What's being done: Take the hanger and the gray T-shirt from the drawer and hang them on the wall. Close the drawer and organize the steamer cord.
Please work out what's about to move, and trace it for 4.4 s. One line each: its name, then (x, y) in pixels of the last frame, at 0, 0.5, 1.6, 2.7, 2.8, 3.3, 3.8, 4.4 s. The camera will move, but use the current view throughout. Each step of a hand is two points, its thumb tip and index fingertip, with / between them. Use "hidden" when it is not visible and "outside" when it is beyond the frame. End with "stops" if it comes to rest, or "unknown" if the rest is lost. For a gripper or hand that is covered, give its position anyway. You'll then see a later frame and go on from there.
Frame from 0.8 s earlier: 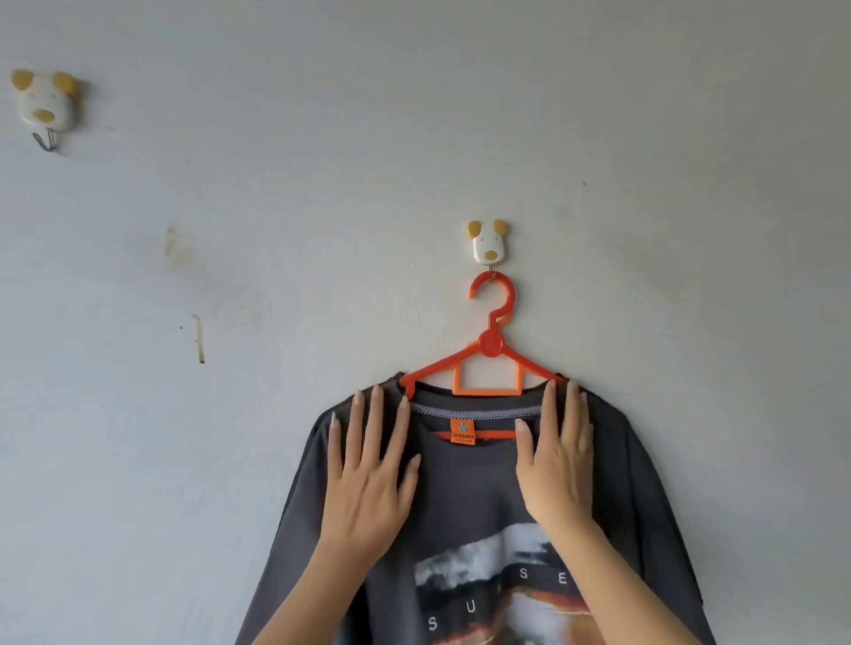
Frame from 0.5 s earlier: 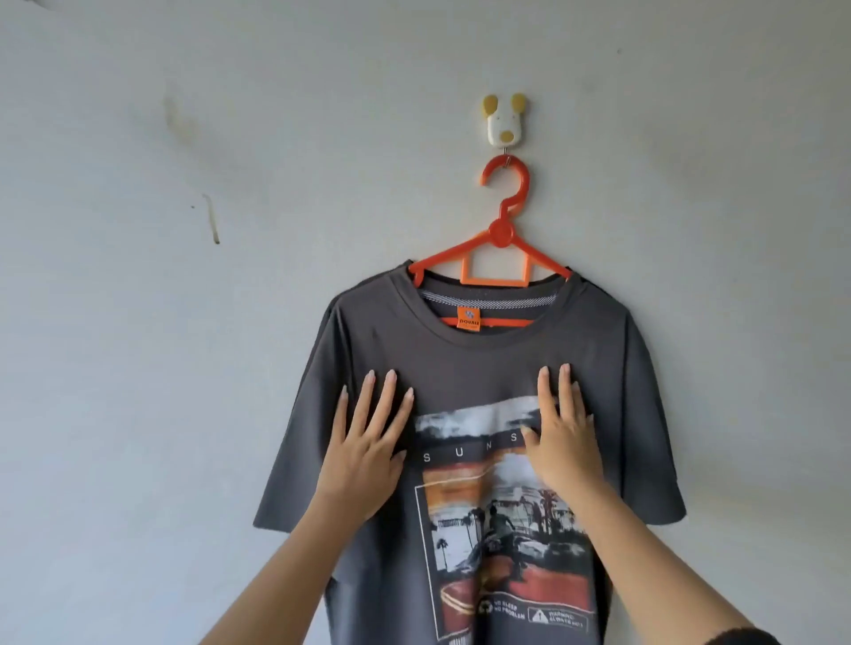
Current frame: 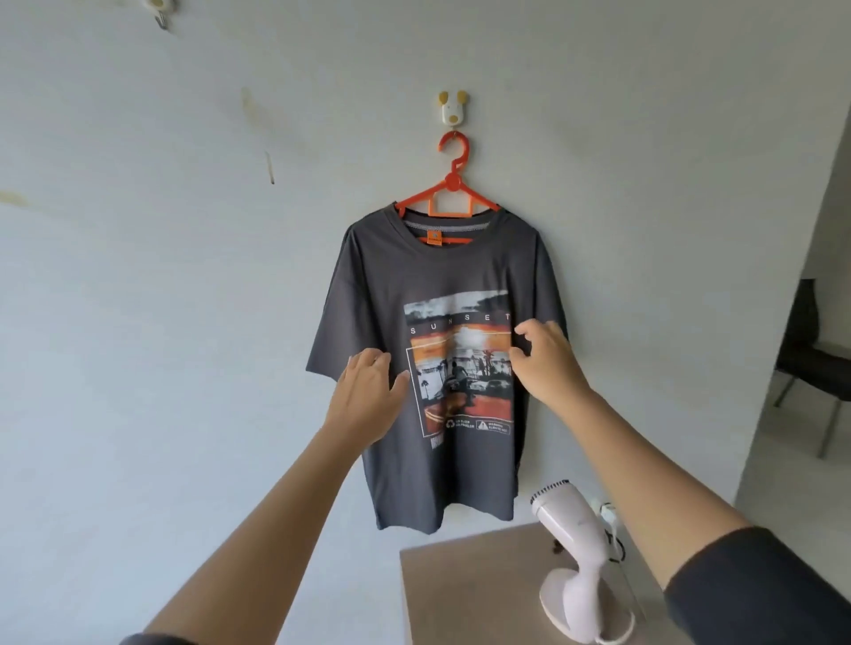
left hand: (404, 366)/(387, 358) (537, 497)/(506, 477) outside outside outside outside outside (633, 616)/(611, 597)
right hand: (516, 345)/(515, 329) (666, 470)/(654, 451) outside outside outside outside outside outside

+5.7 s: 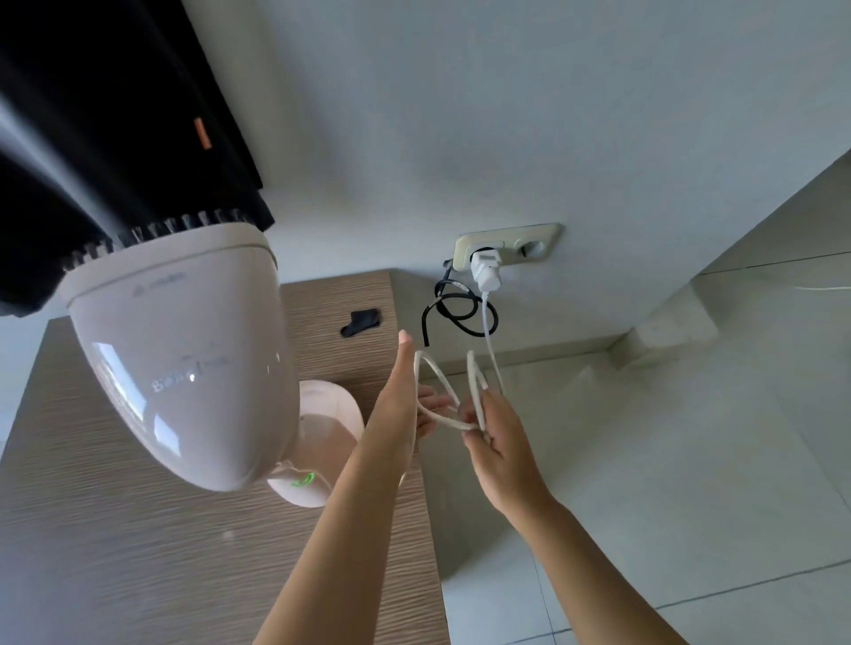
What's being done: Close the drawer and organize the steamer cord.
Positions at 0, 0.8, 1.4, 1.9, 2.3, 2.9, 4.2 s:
white steamer power cord: (455, 399) (432, 355) (363, 292) (362, 287) (366, 295) (460, 320) (379, 300)
left hand: (410, 333)/(446, 387) (438, 340)/(433, 366) (347, 298)/(353, 324) (335, 295)/(327, 304) (341, 336)/(348, 325) (379, 345)/(370, 334) (369, 341)/(356, 321)
right hand: (466, 420)/(456, 423) (470, 415)/(458, 395) (355, 312)/(353, 318) (362, 316)/(358, 322) (375, 298)/(378, 300) (366, 307)/(354, 311) (412, 326)/(386, 315)

